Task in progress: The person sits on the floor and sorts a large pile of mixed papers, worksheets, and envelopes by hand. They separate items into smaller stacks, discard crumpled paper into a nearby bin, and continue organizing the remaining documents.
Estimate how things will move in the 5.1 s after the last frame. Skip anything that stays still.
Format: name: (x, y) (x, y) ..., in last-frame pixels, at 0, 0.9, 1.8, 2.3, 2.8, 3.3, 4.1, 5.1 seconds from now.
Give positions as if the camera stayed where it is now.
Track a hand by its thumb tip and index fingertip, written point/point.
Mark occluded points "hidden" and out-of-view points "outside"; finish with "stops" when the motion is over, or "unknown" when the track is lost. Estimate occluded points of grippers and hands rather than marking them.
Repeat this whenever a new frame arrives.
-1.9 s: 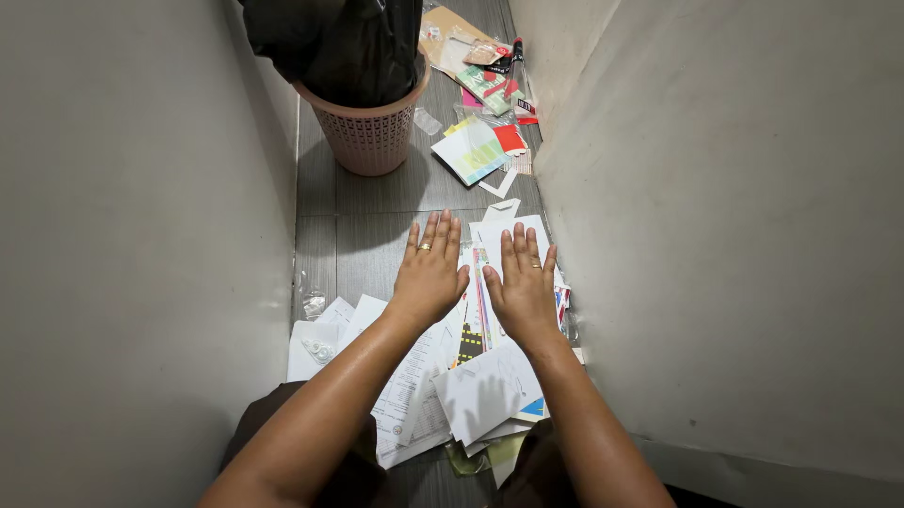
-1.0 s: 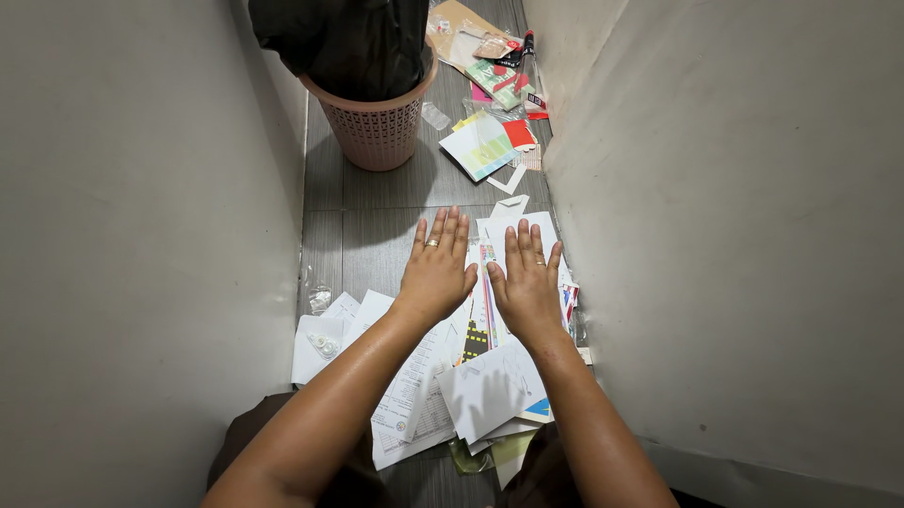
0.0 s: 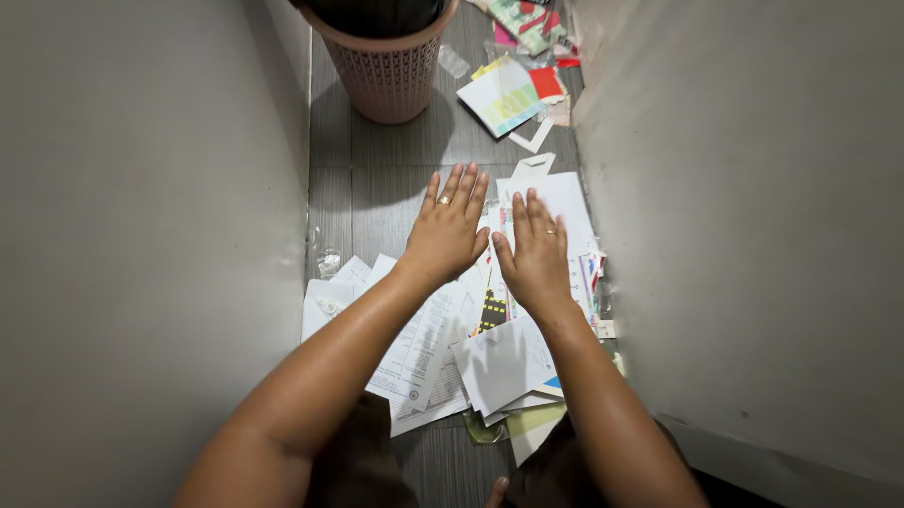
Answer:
signed typed letter: (417, 353) (411, 303) (464, 235) (350, 209) (334, 204) (334, 206) (412, 259) (349, 241)
table form with red stripe: (435, 399) (435, 399) (435, 399) (409, 386) (458, 277) (518, 278) (477, 326) (408, 239)
left hand: (486, 233)/(480, 176) (351, 262)/(344, 247) (425, 259)/(400, 214) (313, 229)/(301, 215) (281, 209)/(273, 204) (298, 220)/(293, 212) (371, 283)/(372, 276) (326, 269)/(296, 235)
right hand: (496, 237)/(519, 198) (475, 270)/(469, 261) (494, 258)/(496, 241) (424, 329)/(417, 305) (515, 286)/(517, 282) (541, 329)/(566, 329) (491, 303)/(496, 271) (396, 330)/(414, 313)

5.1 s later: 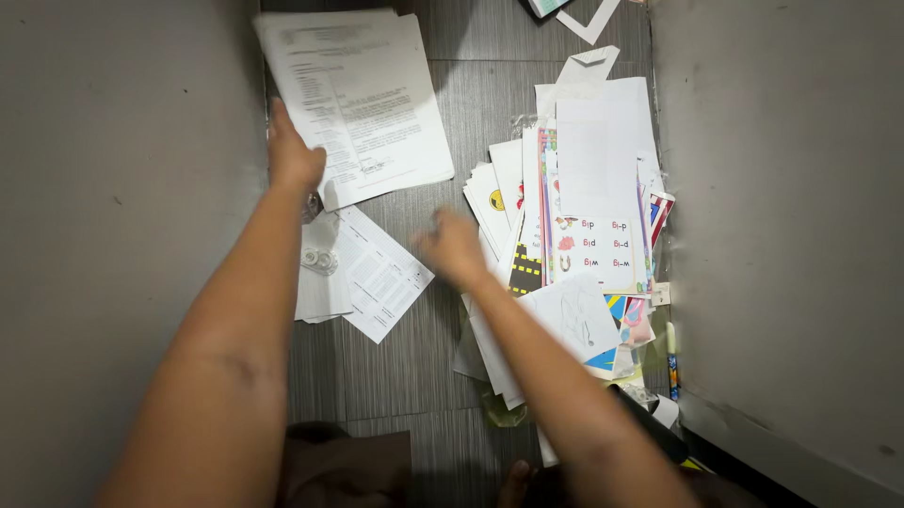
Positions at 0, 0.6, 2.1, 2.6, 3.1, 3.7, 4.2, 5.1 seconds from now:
table form with red stripe: (428, 113) (427, 80) (427, 80) (427, 80) hidden hidden hidden hidden
folded printed form: (381, 274) (450, 237) (580, 174) (527, 158) (393, 84) (378, 22) stops
small folded white paper: (322, 279) (322, 279) (322, 279) (322, 279) (322, 279) (426, 279) (451, 226) (381, 120)
clear correction tape dispenser: (319, 261) (319, 261) (319, 261) (319, 261) (319, 261) (365, 358) (377, 356) (377, 356)
folded sheet with yellow-lined table: (596, 162) (596, 162) (596, 162) (596, 162) (596, 162) (596, 162) (596, 162) (630, 178)
left hand: (320, 149)/(273, 96) (391, 219)/(399, 146) (536, 197)/(547, 136) (451, 210)/(461, 77) (337, 105)/(301, 47) (377, 299)/(406, 280) (422, 225)/(423, 231) (404, 220)/(392, 154)
right hand: (414, 235)/(437, 214) (492, 220)/(493, 194) (617, 90)/(588, 96) (618, 74)/(616, 68) (439, 250)/(445, 222) (381, 382)/(372, 346) (471, 257)/(486, 223) (585, 247)/(593, 232)

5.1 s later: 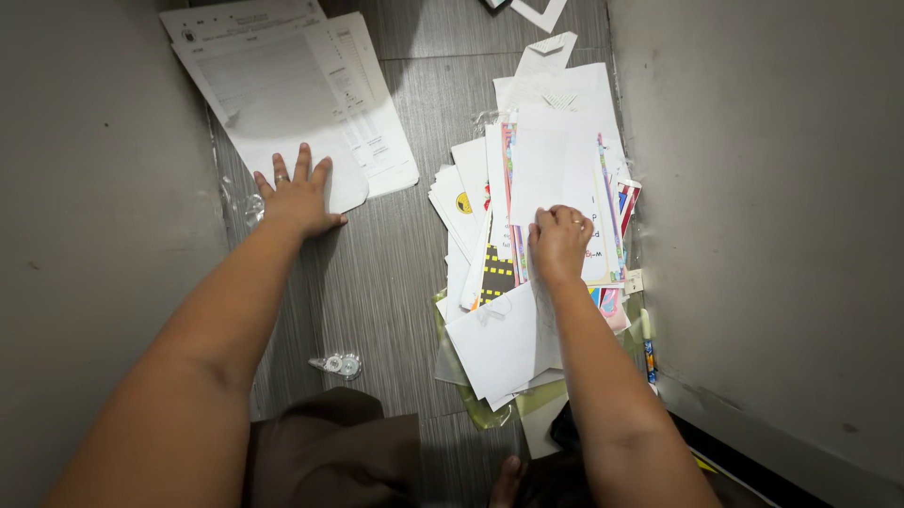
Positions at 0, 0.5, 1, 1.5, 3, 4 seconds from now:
folded sheet with yellow-lined table: (551, 167) (552, 190) (526, 181) (489, 176) (293, 130) (208, 51)
'-ig' word card: (596, 243) (596, 243) (596, 243) (596, 243) (567, 225) (400, 124)
left hand: (348, 222)/(327, 155) (452, 239)/(459, 193) (476, 242)/(495, 180) (471, 195)/(463, 179) (353, 200)/(329, 153) (342, 129)/(351, 124)
right hand: (532, 228)/(538, 213) (525, 240)/(548, 213) (569, 168)/(536, 159) (499, 187)/(509, 168) (591, 261)/(630, 238) (616, 242)/(619, 257)

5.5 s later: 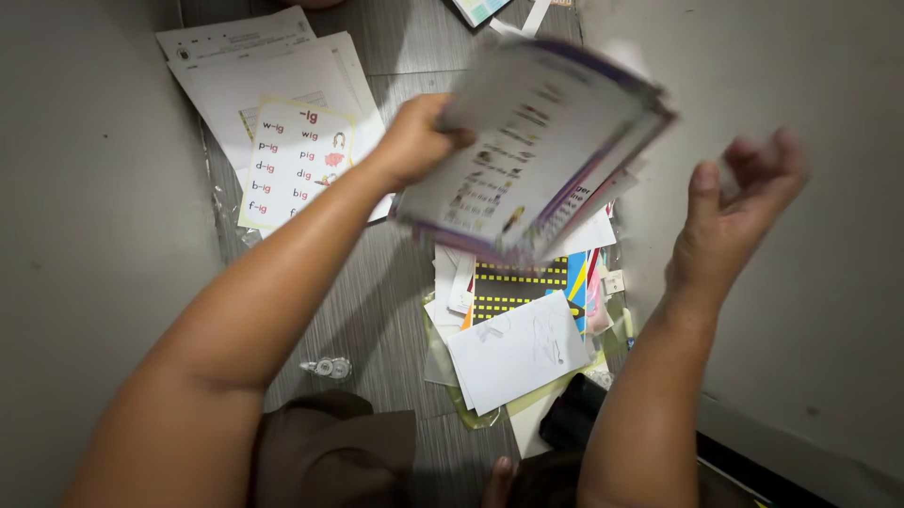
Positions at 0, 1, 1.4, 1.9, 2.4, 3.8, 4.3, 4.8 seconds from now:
purple-bordered 'Let's Read' sheets: (530, 148) (426, 223) (372, 168) (405, 152) (371, 138) (270, 122) stops
sight words worksheets: (586, 198) (562, 256) (587, 252) hidden hidden hidden hidden hidden
math test paper: hidden (550, 166) (550, 166) (550, 166) (550, 166) (448, 185) (452, 165) (432, 136)
left hand: (467, 141)/(476, 120) (394, 206)/(392, 185) (347, 168)/(362, 148) (366, 153)/(369, 123) (334, 146)/(313, 108) (398, 163)/(403, 146) (391, 144)/(393, 125) (364, 120)/(365, 102)
right hand: (686, 160)/(751, 139) (626, 226)/(630, 217) (647, 224)/(683, 181) (465, 167)/(469, 126) (428, 156)/(445, 119) (509, 250)/(496, 231) (507, 236)/(509, 212) (486, 225)/(491, 205)

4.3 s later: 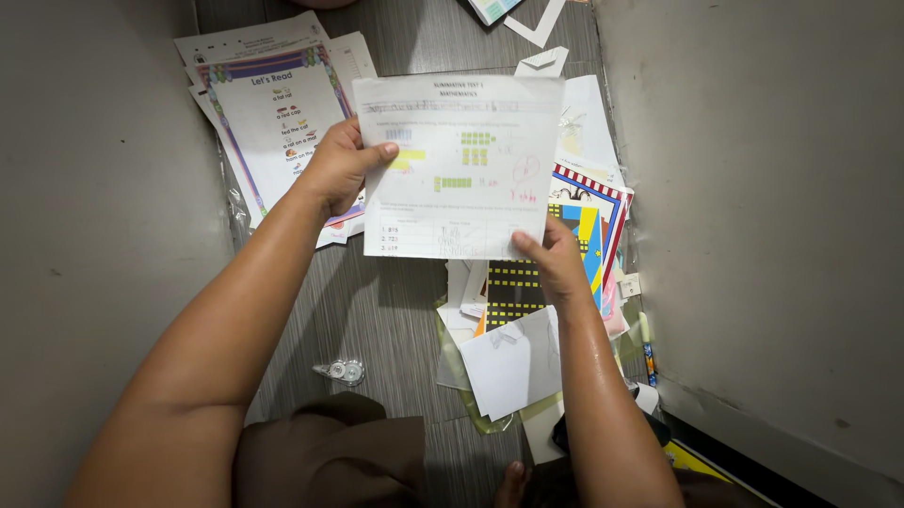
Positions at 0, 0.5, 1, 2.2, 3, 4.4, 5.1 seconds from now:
math test paper: (455, 167) (434, 138) (318, 124) (271, 127) hidden hidden hidden
city skyline picture: (530, 279) (530, 279) (530, 279) (413, 111) (297, 83) stops
folded paper with pencil drawing: (514, 361) (514, 361) (514, 361) (514, 361) (518, 354) (410, 195) (304, 158)
left hand: (395, 147)/(398, 129) (368, 124)/(369, 106) (292, 167)/(219, 92) (366, 131)/(349, 105) (442, 361)/(485, 339) (390, 175)/(381, 151) (364, 239)/(357, 188)
right hand: (514, 237)/(517, 213) (492, 226)/(498, 205) (456, 187)/(464, 174) (594, 231)/(612, 213) (564, 337)/(578, 332) (499, 196)/(509, 169) (426, 194)/(451, 154)

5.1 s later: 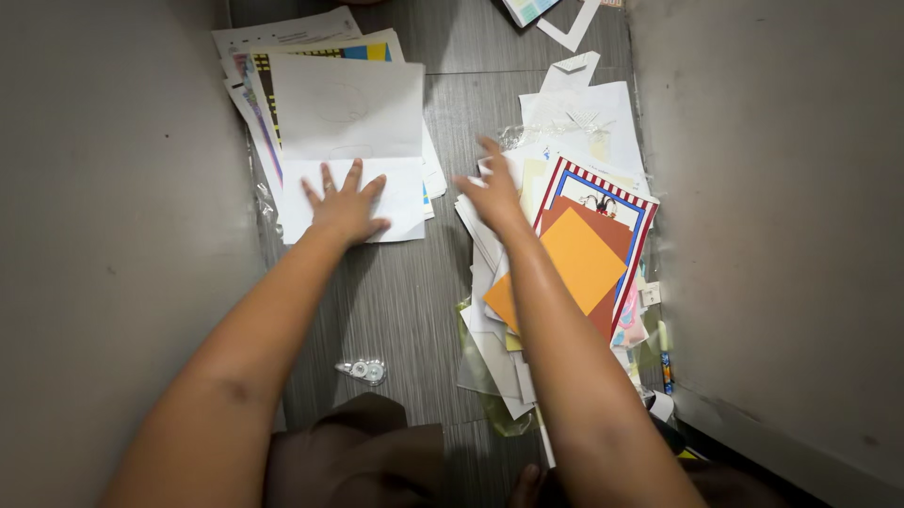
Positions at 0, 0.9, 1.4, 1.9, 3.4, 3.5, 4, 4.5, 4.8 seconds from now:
folded paper with pencil drawing: (350, 145) (391, 166) (391, 166) (391, 166) (391, 166) (391, 166) hidden hidden hidden
orange and brown paper sheets: (568, 268) (559, 280) (546, 277) (594, 242) (482, 184) (452, 187) (327, 133) (356, 119) (356, 119)
poster with red striped border: (600, 200) (600, 200) (600, 200) (600, 200) (535, 183) (498, 190) (328, 141) (333, 130) (333, 130)
white sheet with colorful stickers: hidden hidden hidden hidden hidden hidden (502, 251) (511, 242) (489, 208)
left hand: (390, 227)/(384, 172) (509, 296)/(503, 253) (513, 267)/(504, 242) (518, 234)/(522, 205) (420, 181)/(455, 157) (411, 184)/(439, 162) (291, 148)/(281, 135) (424, 180)/(382, 115) (505, 219)/(498, 162)
right hand: (457, 182)/(485, 140) (558, 288)/(625, 270) (567, 272)/(599, 264) (609, 255)/(621, 239) (555, 223)/(566, 182) (542, 218)/(538, 203) (542, 289)/(598, 271) (569, 258)/(574, 233) (516, 222)/(519, 190)

